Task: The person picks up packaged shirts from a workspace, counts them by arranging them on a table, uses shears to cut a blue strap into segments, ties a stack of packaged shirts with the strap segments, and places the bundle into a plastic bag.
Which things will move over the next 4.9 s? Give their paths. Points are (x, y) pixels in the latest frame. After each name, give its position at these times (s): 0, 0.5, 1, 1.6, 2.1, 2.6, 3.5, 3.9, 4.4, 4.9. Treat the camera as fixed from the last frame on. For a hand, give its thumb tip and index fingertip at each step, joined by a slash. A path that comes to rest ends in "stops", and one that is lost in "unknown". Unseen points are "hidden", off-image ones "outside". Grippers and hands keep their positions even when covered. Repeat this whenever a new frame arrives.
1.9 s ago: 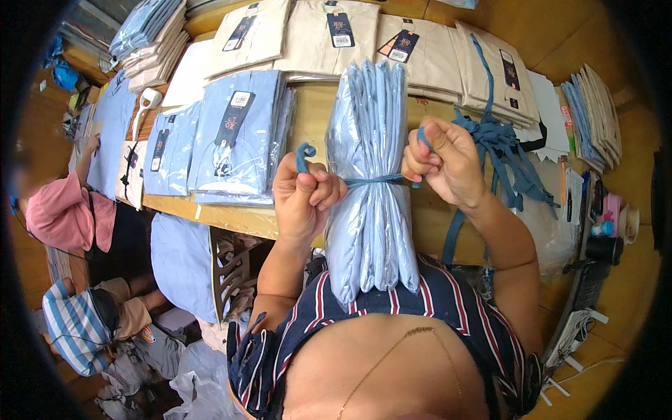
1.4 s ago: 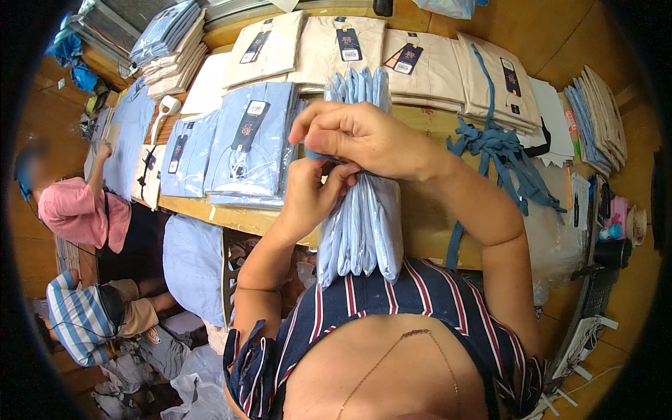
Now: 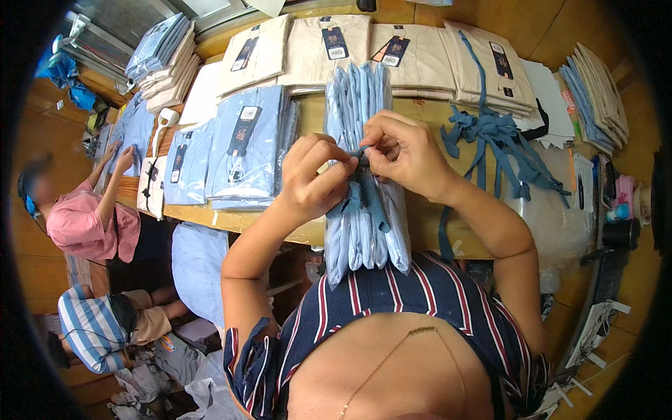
bundle of packaged light blue shirts: (363, 176) (404, 175) (444, 121) (385, 150) (376, 159) (385, 198) (385, 185) (381, 177) (379, 178) (376, 204)
blue fabric tie strap: (362, 173) (406, 170) (436, 194) (386, 191) (388, 156) (398, 195) (389, 182) (390, 175) (393, 172) (389, 202)
left hand: (348, 167)/(345, 168) (342, 170)/(337, 160) (385, 165)/(341, 104) (364, 132)/(295, 76) (309, 169)/(303, 165) (340, 189)/(313, 180) (365, 147)/(357, 159) (371, 157)/(360, 155) (370, 157)/(359, 154) (329, 155)/(292, 146)
right hand: (371, 152)/(372, 146) (456, 138)/(450, 137) (494, 176)/(499, 137) (440, 138)/(485, 83) (449, 107)/(450, 112) (441, 168)/(443, 152) (379, 136)/(399, 146) (391, 141)/(401, 147) (391, 142)/(401, 149) (460, 102)/(460, 94)

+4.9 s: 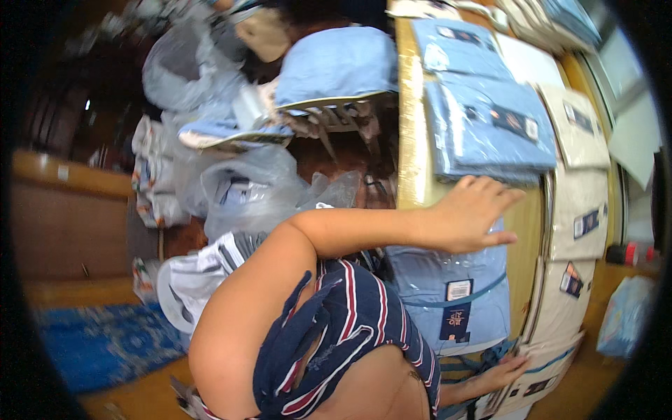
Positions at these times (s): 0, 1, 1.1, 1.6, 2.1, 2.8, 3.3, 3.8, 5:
bundle of packaged light blue shirts: (452, 289) (275, 192) (246, 194) (173, 224) (191, 230) (191, 230) (191, 230) (191, 230) hidden
blue fabric tie strap: (454, 302) (236, 212) (202, 212) (136, 233) hidden hidden hidden hidden hidden
left hand: (505, 241)/(514, 196) (160, 228)/(170, 215) (137, 257)/(143, 245) (149, 298)/(151, 296) (159, 238)/(161, 235) (242, 214)/(242, 215) (265, 212)/(264, 212) (253, 225)/(251, 225) (263, 217)/(262, 214)
right hand: (519, 352)/(525, 349) (250, 188)/(259, 183) (210, 189)/(217, 188) (165, 226)/(175, 206) (306, 182)/(306, 169) (373, 301)/(377, 293) (373, 316)/(377, 310) (352, 296)/(356, 294) (335, 284)/(340, 277)

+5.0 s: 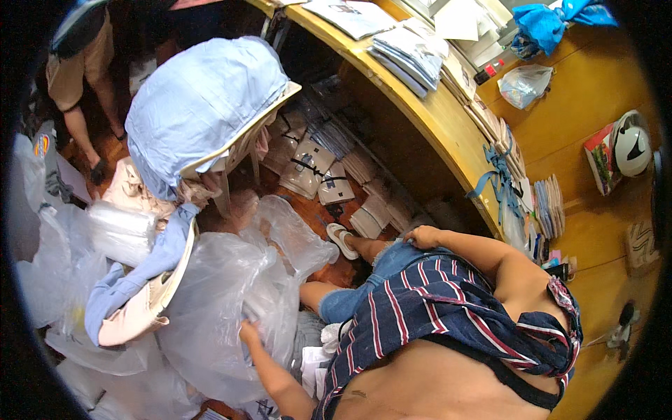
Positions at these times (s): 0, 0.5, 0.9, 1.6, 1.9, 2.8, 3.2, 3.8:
packaged light blue shirt: hidden (284, 271) (438, 115) (435, 150) (455, 164) (471, 117) (424, 83) outside
packaged light blue shirt: hidden (326, 243) (520, 38) (509, 83) stops
left hand: (258, 322)/(250, 324) (319, 322)/(303, 325) (495, 108)/(484, 102) (434, 125)/(421, 119) (443, 139)/(435, 134) (490, 124)/(470, 120) (451, 76)/(426, 60) (337, 68)/(302, 65)
right hand: (413, 244)/(404, 241) (380, 244)/(355, 212) (485, 127)/(471, 112) (476, 147)/(466, 148) (493, 161)/(490, 159) (519, 146)/(509, 140) (504, 119)/(470, 103) outside

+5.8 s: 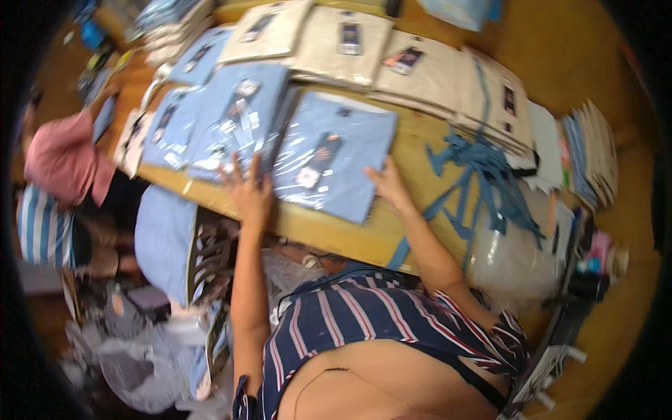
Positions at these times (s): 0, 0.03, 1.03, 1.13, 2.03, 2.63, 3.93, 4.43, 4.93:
bunch of blue fabric straps: (483, 173) (483, 173) (574, 206) (570, 213) hidden hidden hidden (561, 229) (561, 229)
packaged light blue shirt with orange tags: hidden hidden hidden hidden hidden hidden (237, 362) (199, 306) (341, 220)
packaged light blue shirt: hidden hidden hidden hidden hidden hidden (220, 360) (278, 282) (372, 156)
left hand: (267, 175)/(257, 154) (266, 176)/(255, 155) (235, 273)/(218, 264) (238, 288)/(222, 280) (243, 359)/(240, 361) (295, 345)/(292, 345) (251, 384)/(238, 383) (169, 339)/(154, 327) (288, 226)/(282, 219)
right hand: (367, 169)/(379, 158) (368, 176)/(379, 160) (596, 213)/(599, 194) (600, 205)/(609, 189) (306, 276)/(299, 280) (312, 277)/(310, 279) (273, 312)/(264, 301) (276, 261)/(242, 257) (394, 181)/(391, 163)

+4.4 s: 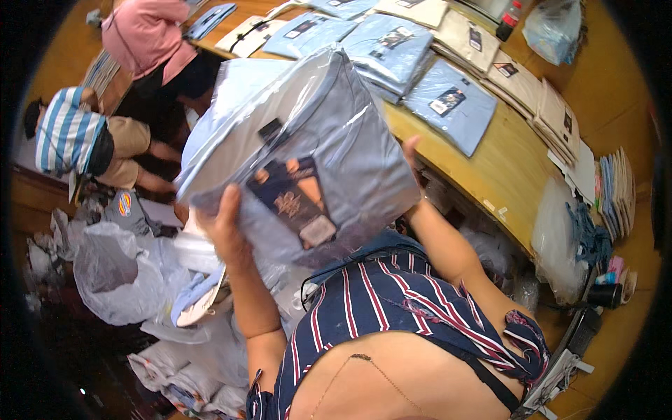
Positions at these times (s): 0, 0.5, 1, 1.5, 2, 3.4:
packaged light blue shirt with orange tags: (304, 163) (439, 157) (403, 156) (279, 178) (293, 158) (426, 77)
packaged light blue shirt: (375, 188) (472, 116) (446, 116) (522, 128) (451, 102) (479, 127)
packaged light blue shirt: hidden hidden hidden (254, 154) hidden (331, 170)
left hand: (242, 188)/(220, 175) (395, 144)/(386, 141) (348, 168)/(333, 159) (250, 202)/(233, 201) (243, 173)/(231, 167) (297, 206)/(311, 192)
right hand: (410, 142)/(360, 143) (487, 138)/(482, 128) (485, 137)/(482, 128) (558, 138)/(562, 114) (490, 94)/(485, 64) (494, 71)/(477, 49)

